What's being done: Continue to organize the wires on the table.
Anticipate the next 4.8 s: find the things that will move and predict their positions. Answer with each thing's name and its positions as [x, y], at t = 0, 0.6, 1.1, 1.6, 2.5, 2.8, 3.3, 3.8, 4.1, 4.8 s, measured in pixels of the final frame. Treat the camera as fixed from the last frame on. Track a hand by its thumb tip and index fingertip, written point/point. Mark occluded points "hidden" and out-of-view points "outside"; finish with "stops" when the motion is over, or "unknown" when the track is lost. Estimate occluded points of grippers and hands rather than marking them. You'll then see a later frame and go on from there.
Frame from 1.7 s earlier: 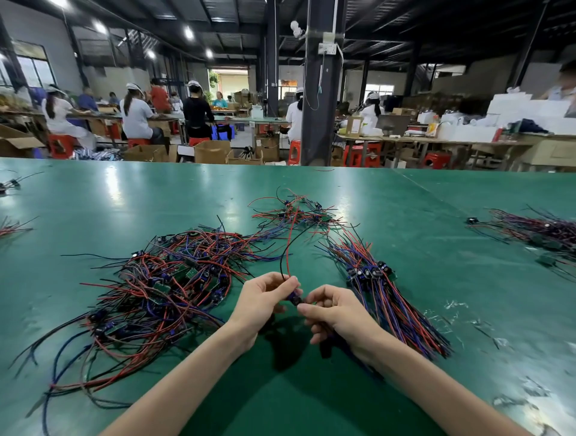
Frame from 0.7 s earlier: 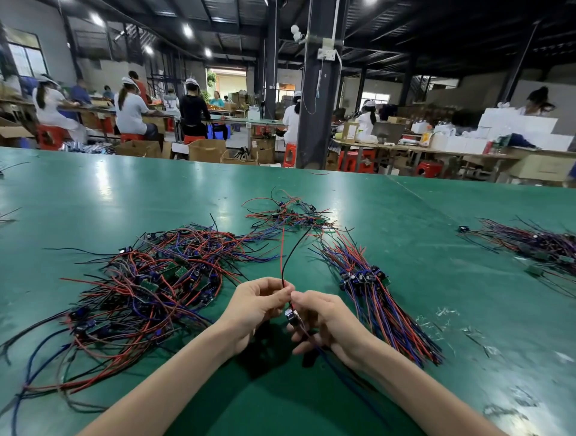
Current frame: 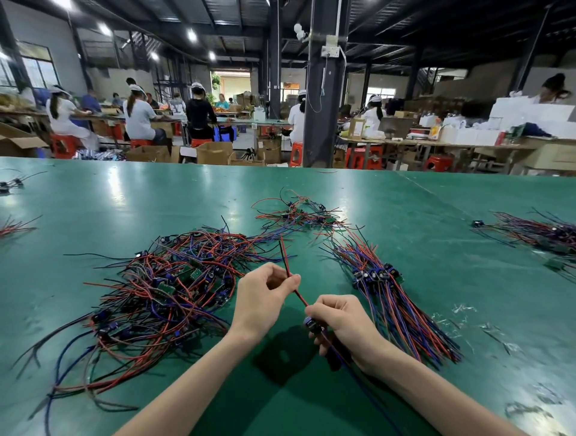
small circuit module with colored wires: [313, 325] [312, 325] [310, 326] [309, 326] [309, 327] [308, 327] [308, 328] [306, 331] [305, 335] [331, 289]
left hand: [299, 277]/[293, 282] [293, 273]/[291, 285] [292, 268]/[283, 277] [283, 269]/[278, 272] [270, 259]/[268, 262] [265, 259]/[262, 261] [260, 258]/[256, 261] [256, 256]/[247, 255] [254, 259]/[243, 255] [334, 302]/[337, 303]
right hand: [305, 313]/[315, 326] [306, 312]/[317, 325] [304, 313]/[315, 326] [304, 313]/[312, 326] [303, 315]/[308, 328] [302, 316]/[307, 329] [301, 316]/[308, 330] [299, 319]/[305, 331] [296, 325]/[303, 336] [324, 273]/[319, 283]

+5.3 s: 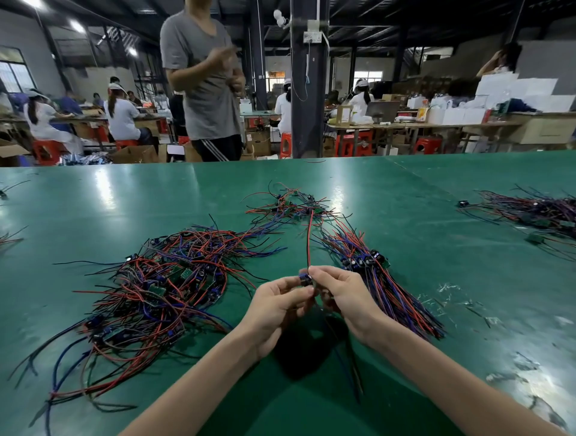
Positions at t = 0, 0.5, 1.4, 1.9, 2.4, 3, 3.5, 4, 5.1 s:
small circuit module with colored wires: [306, 280] [287, 272] [288, 274] [274, 269] [268, 269] [263, 268] [259, 267] [252, 266] [241, 264]
left hand: [314, 291]/[317, 281] [296, 282]/[291, 271] [296, 285]/[289, 273] [285, 276]/[278, 269] [278, 274]/[272, 269] [273, 272]/[265, 266] [270, 271]/[262, 263] [265, 268]/[258, 263] [254, 263]/[243, 259]
right hand: [307, 269]/[298, 276] [294, 292]/[295, 297] [289, 301]/[295, 309] [287, 309]/[284, 307] [284, 315]/[281, 311] [281, 316]/[272, 304] [284, 311]/[270, 290] [288, 305]/[272, 319] [295, 310]/[283, 312]

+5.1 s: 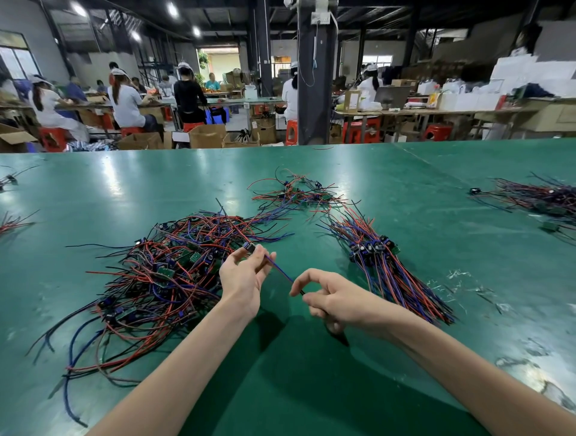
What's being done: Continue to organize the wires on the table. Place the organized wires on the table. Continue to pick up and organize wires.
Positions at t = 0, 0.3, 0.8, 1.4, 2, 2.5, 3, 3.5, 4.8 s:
small circuit module with colored wires: [250, 248] [254, 245] [298, 254] [383, 244] hidden hidden hidden hidden hidden
small circuit module with colored wires: hidden hidden hidden hidden hidden hidden [193, 242] [204, 197] [314, 281]
left hand: [263, 247]/[252, 244] [267, 245]/[262, 243] [310, 260]/[304, 253] [318, 272]/[322, 265] [210, 210]/[217, 200] [197, 245]/[194, 239] [195, 244]/[186, 239] [209, 198]/[200, 199] [313, 261]/[320, 264]
right hand: [304, 294]/[293, 295] [310, 282]/[315, 280] [310, 267]/[311, 271] [390, 252]/[397, 260] [376, 249]/[381, 218] [375, 267]/[363, 227] [342, 270]/[324, 237] [331, 261]/[319, 247] [310, 273]/[306, 277]

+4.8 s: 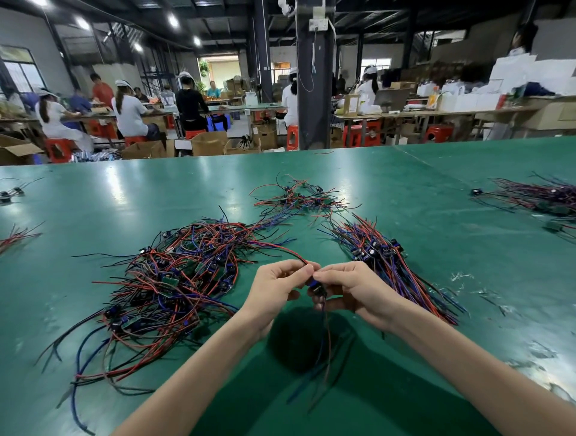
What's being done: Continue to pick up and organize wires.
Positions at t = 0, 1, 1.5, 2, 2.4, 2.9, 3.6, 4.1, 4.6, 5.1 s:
small circuit module with colored wires: [316, 286] [315, 301] [315, 302] [316, 304] [315, 307] [313, 312] [313, 313] [312, 314] [313, 313] [325, 270]
left hand: [314, 267]/[321, 270] [305, 267]/[302, 276] [291, 262]/[296, 267] [280, 257]/[282, 260] [276, 257]/[274, 259] [265, 251]/[270, 262] [264, 243]/[259, 253] [259, 243]/[264, 246] [261, 241]/[261, 245] [334, 285]/[335, 280]
right hand: [312, 278]/[308, 283] [311, 294]/[310, 304] [307, 295]/[305, 304] [307, 298]/[305, 306] [307, 302]/[305, 310] [304, 307]/[305, 316] [303, 308]/[305, 316] [303, 309]/[304, 317] [303, 308]/[304, 316] [322, 258]/[314, 260]

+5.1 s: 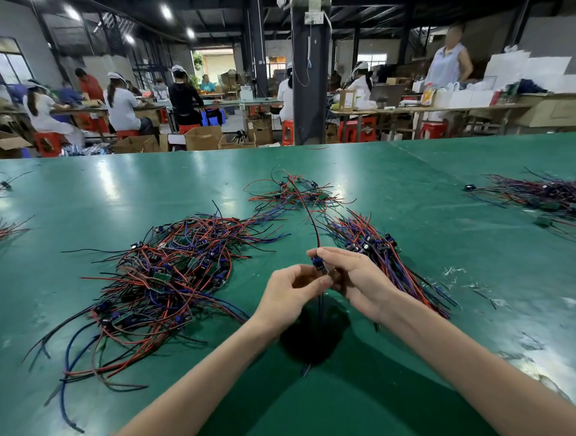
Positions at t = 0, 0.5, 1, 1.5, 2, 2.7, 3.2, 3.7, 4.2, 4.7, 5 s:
small circuit module with colored wires: [319, 264] [292, 254] [293, 255] [292, 255] [292, 253] [292, 253] [274, 243] [257, 240] [251, 237] [249, 236] [275, 248]
left hand: [328, 280]/[329, 275] [307, 260]/[300, 265] [308, 263]/[304, 268] [307, 261]/[305, 265] [304, 261]/[306, 264] [302, 260]/[305, 267] [282, 247]/[287, 257] [266, 246]/[272, 253] [260, 241]/[266, 250] [259, 239]/[265, 246] [284, 253]/[289, 259]
right hand: [316, 253]/[308, 255] [301, 271]/[305, 274] [299, 280]/[301, 284] [300, 278]/[300, 282] [301, 276]/[300, 280] [300, 278]/[297, 286] [287, 299]/[292, 308] [281, 306]/[288, 310] [284, 302]/[282, 303] [282, 310]/[278, 302] [292, 280]/[291, 291]

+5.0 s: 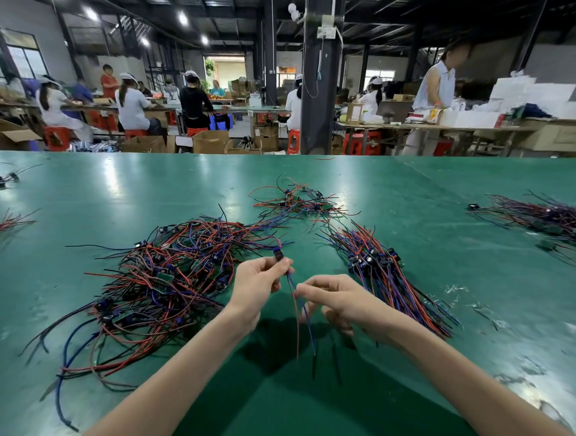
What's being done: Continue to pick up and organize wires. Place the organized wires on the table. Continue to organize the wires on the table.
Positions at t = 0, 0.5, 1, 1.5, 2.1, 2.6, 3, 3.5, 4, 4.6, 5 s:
small circuit module with colored wires: [279, 255] [266, 248] [267, 252] [295, 263] [381, 259] hidden hidden hidden hidden hidden hidden
small circuit module with colored wires: hidden hidden hidden hidden hidden hidden hidden hidden hidden [201, 258] [185, 208]
left hand: [287, 261]/[293, 268] [275, 253]/[279, 258] [276, 255]/[281, 264] [306, 270]/[309, 273] [298, 269]/[309, 271] [304, 276]/[313, 276] [294, 273]/[300, 267] [164, 273]/[186, 275] [183, 243]/[186, 232] [206, 262]/[194, 257] [187, 209]/[183, 201]
right hand: [295, 288]/[293, 300] [290, 313]/[293, 322] [296, 327]/[295, 333] [306, 287]/[305, 292] [391, 266]/[384, 267] [356, 257]/[367, 233] [350, 272]/[353, 244] [324, 276]/[325, 246] [312, 280]/[312, 250] stops

